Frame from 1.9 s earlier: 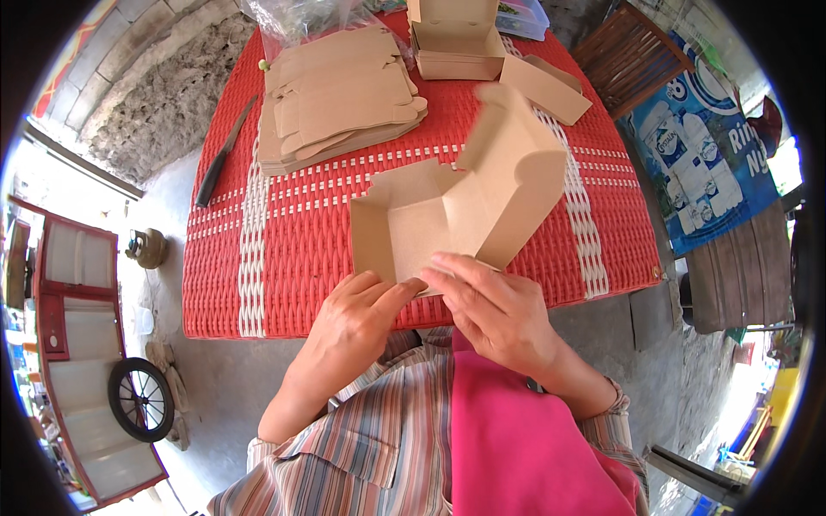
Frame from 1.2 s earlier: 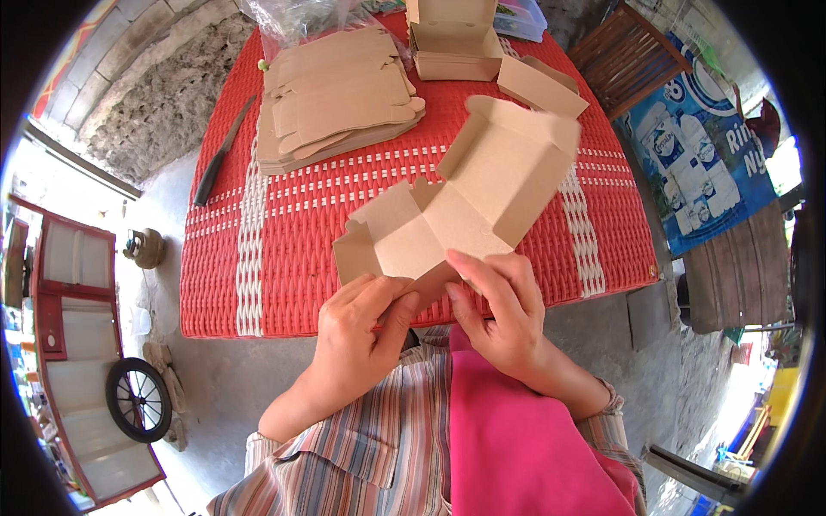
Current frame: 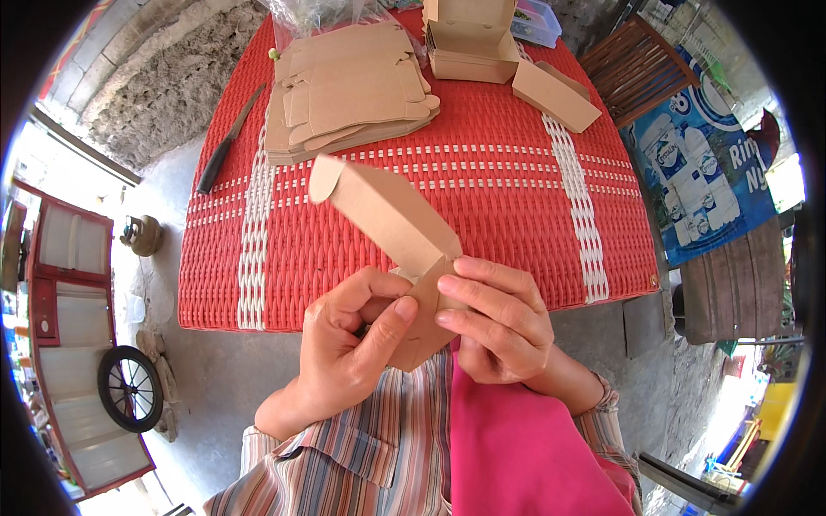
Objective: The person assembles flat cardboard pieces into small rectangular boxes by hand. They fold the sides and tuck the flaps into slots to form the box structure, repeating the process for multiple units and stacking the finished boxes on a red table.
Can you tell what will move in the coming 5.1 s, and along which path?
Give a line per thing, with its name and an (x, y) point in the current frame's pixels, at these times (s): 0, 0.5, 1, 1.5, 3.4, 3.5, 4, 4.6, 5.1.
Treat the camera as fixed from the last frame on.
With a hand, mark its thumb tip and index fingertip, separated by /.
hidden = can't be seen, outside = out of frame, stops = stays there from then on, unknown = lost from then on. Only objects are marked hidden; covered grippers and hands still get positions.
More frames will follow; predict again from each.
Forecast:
brown cardboard box with hinged lid: (407, 245) (407, 260) (400, 272) (396, 230) (374, 225) (370, 222) (356, 208) (357, 212) (390, 215)
left hand: (404, 300)/(412, 295) (409, 306)/(418, 287) (417, 319)/(426, 292) (374, 323)/(391, 307) (377, 272)/(381, 246) (369, 269)/(376, 244) (333, 243)/(338, 210) (347, 249)/(359, 216) (384, 266)/(375, 240)
right hand: (458, 316)/(449, 308) (448, 305)/(432, 229) (449, 297)/(421, 252) (518, 307)/(509, 209) (396, 307)/(412, 270) (403, 308)/(412, 271) (410, 305)/(391, 252) (399, 312)/(390, 278) (418, 293)/(432, 291)

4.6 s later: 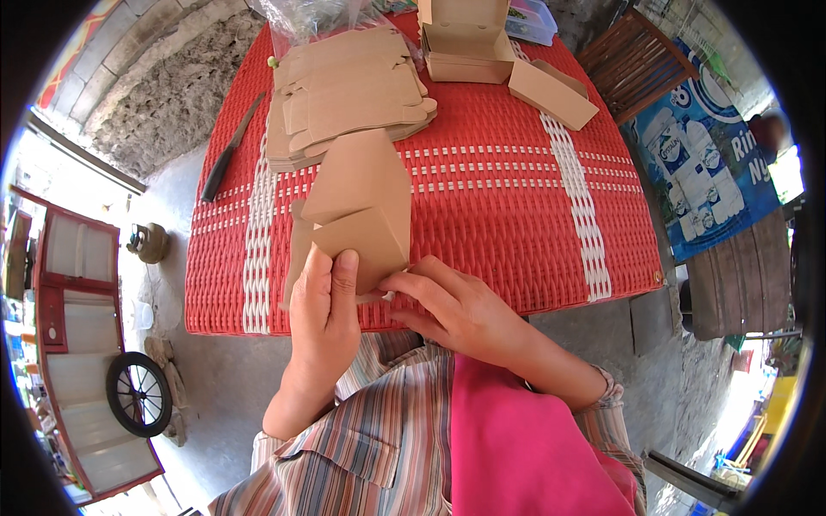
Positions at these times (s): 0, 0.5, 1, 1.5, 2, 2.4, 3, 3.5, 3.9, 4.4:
brown cardboard box with hinged lid: (355, 217) (388, 219) (382, 221) (386, 222) (376, 227) (383, 225) (389, 227) (401, 248) (390, 246) (386, 244)
left hand: (346, 253)/(357, 221) (383, 269)/(373, 244) (395, 275)/(389, 259) (393, 274)/(389, 276) (385, 269)/(392, 257) (420, 296)/(415, 267) (433, 309)/(425, 277) (452, 330)/(419, 273) (434, 323)/(417, 272) (415, 285)/(410, 271)
right hand: (399, 314)/(389, 281) (418, 295)/(432, 293) (424, 283)/(439, 283) (433, 281)/(445, 277) (438, 276)/(443, 268) (456, 282)/(458, 268) (471, 288)/(489, 269) (455, 277)/(481, 224) (461, 282)/(448, 260) (462, 280)/(448, 265)

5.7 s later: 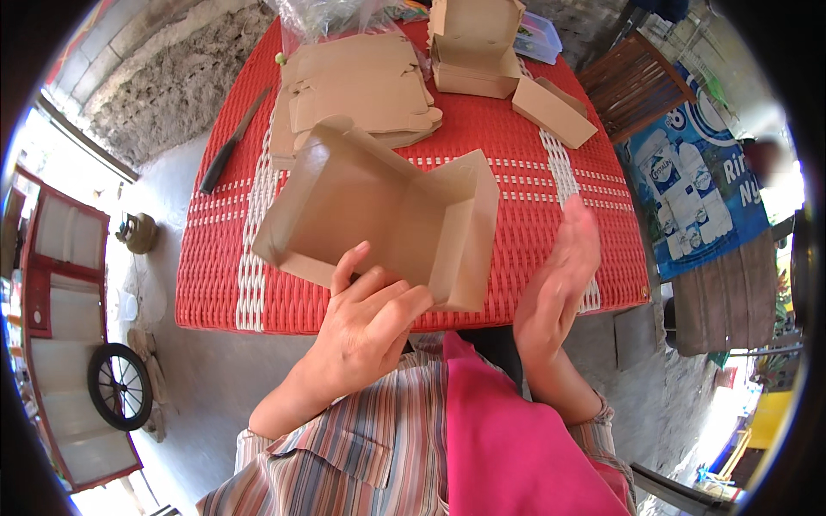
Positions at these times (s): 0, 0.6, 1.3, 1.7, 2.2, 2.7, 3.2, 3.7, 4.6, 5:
brown cardboard box with hinged lid: (385, 217) (402, 220) (409, 210) (327, 228) (328, 259) (322, 265) (321, 280) (324, 268) (323, 286) (321, 304)
left hand: (412, 301)/(420, 298) (372, 287)/(386, 260) (382, 307)/(383, 297) (398, 291)/(395, 284) (401, 282)/(396, 272) (390, 282)/(391, 272) (389, 299)/(396, 277) (397, 290)/(403, 278) (400, 290)/(413, 272) (406, 290)/(415, 277)
right hand: (546, 270)/(584, 208) (448, 279)/(484, 212) (402, 288)/(412, 278) (425, 281)/(426, 260) (431, 278)/(433, 269) (424, 281)/(426, 275) (422, 286)/(425, 279) (425, 289)/(422, 277) (436, 302)/(430, 285) (436, 302)/(430, 286)

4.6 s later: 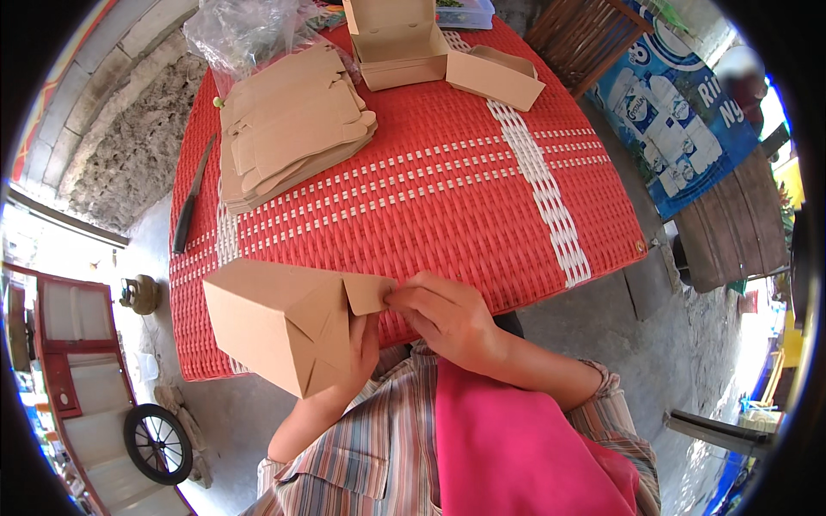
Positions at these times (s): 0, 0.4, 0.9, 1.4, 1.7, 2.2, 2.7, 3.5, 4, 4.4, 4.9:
brown cardboard box with hinged lid: (290, 322) (293, 339) (302, 337) (338, 338) (364, 305) (393, 300) (384, 289) (370, 243) (282, 248) (349, 289) (347, 270)
left hand: (369, 307)/(376, 288) (376, 306)/(380, 292) (374, 303)/(375, 285) (367, 324)/(371, 303) (362, 344)/(364, 324) (379, 332)/(343, 288) (362, 340)/(346, 305) (408, 344)/(420, 311) (320, 318)/(298, 273) (348, 337)/(312, 269) (371, 318)/(357, 307)
right hand: (406, 313)/(392, 299) (407, 312)/(394, 299) (403, 305)/(395, 287) (415, 285)/(416, 261) (446, 254)/(449, 233) (447, 255)/(451, 237) (443, 252)/(457, 233) (455, 231)/(463, 238) (398, 308)/(391, 252) (391, 347)/(382, 300) (390, 323)/(397, 286)

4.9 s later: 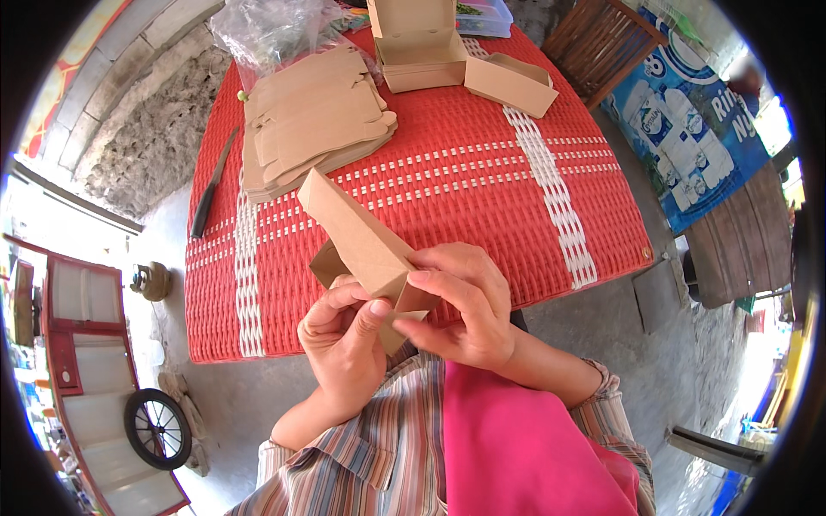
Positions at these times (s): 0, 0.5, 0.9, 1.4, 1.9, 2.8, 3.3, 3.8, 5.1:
brown cardboard box with hinged lid: (364, 255) (360, 261) (361, 264) (360, 255) (354, 268) (356, 280) (401, 264) (414, 273) (416, 229)
left hand: (384, 303)/(372, 291) (388, 295)/(381, 282) (400, 288)/(397, 278) (400, 286)/(387, 276) (386, 287)/(387, 271) (393, 289)/(397, 274) (374, 353)/(389, 317) (326, 277)/(325, 226) (350, 170)/(362, 179)
right hand: (402, 310)/(411, 271) (422, 299)/(426, 278) (422, 290)/(426, 278) (423, 286)/(428, 271) (424, 290)/(425, 275) (423, 296)/(433, 272) (460, 242)/(488, 245) (466, 234)/(489, 230) (441, 154)/(444, 167)

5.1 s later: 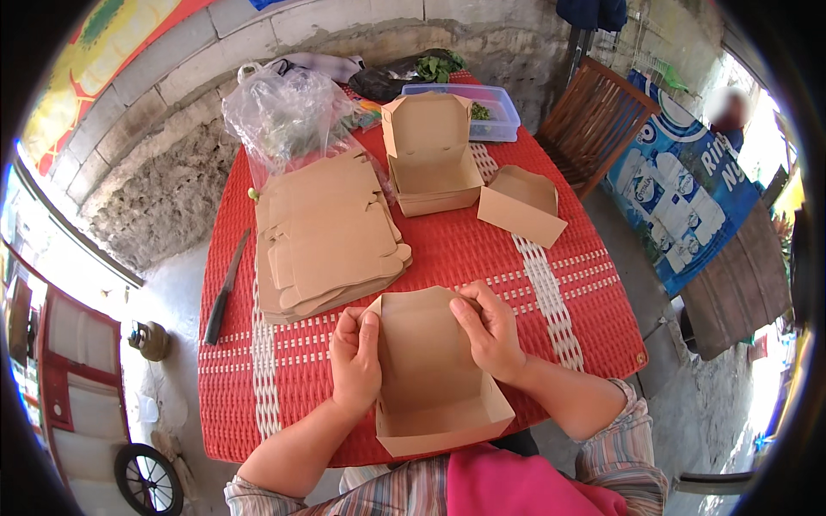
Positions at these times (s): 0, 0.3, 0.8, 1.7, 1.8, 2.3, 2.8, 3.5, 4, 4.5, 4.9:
brown cardboard box with hinged lid: (431, 372) (432, 375) (432, 383) (424, 363) (409, 353) (418, 316) (420, 317) (424, 312) (398, 314) (406, 330) (412, 349)
left hand: (368, 312)/(379, 320) (365, 318)/(372, 339) (373, 313)/(371, 339) (361, 310)/(363, 328) (342, 300)/(350, 321) (365, 305)/(369, 304) (349, 308)/(360, 299) (365, 312)/(376, 300) (339, 301)/(343, 298) (372, 321)/(366, 302) (381, 335)/(387, 323)
right hand: (455, 300)/(456, 311) (459, 303)/(462, 317) (447, 308)/(447, 315) (458, 287)/(445, 295) (445, 302)/(434, 306) (469, 280)/(468, 279) (475, 298)/(465, 285) (489, 270)/(476, 282) (443, 312)/(443, 287) (454, 314)/(451, 303) (448, 330)/(436, 318)

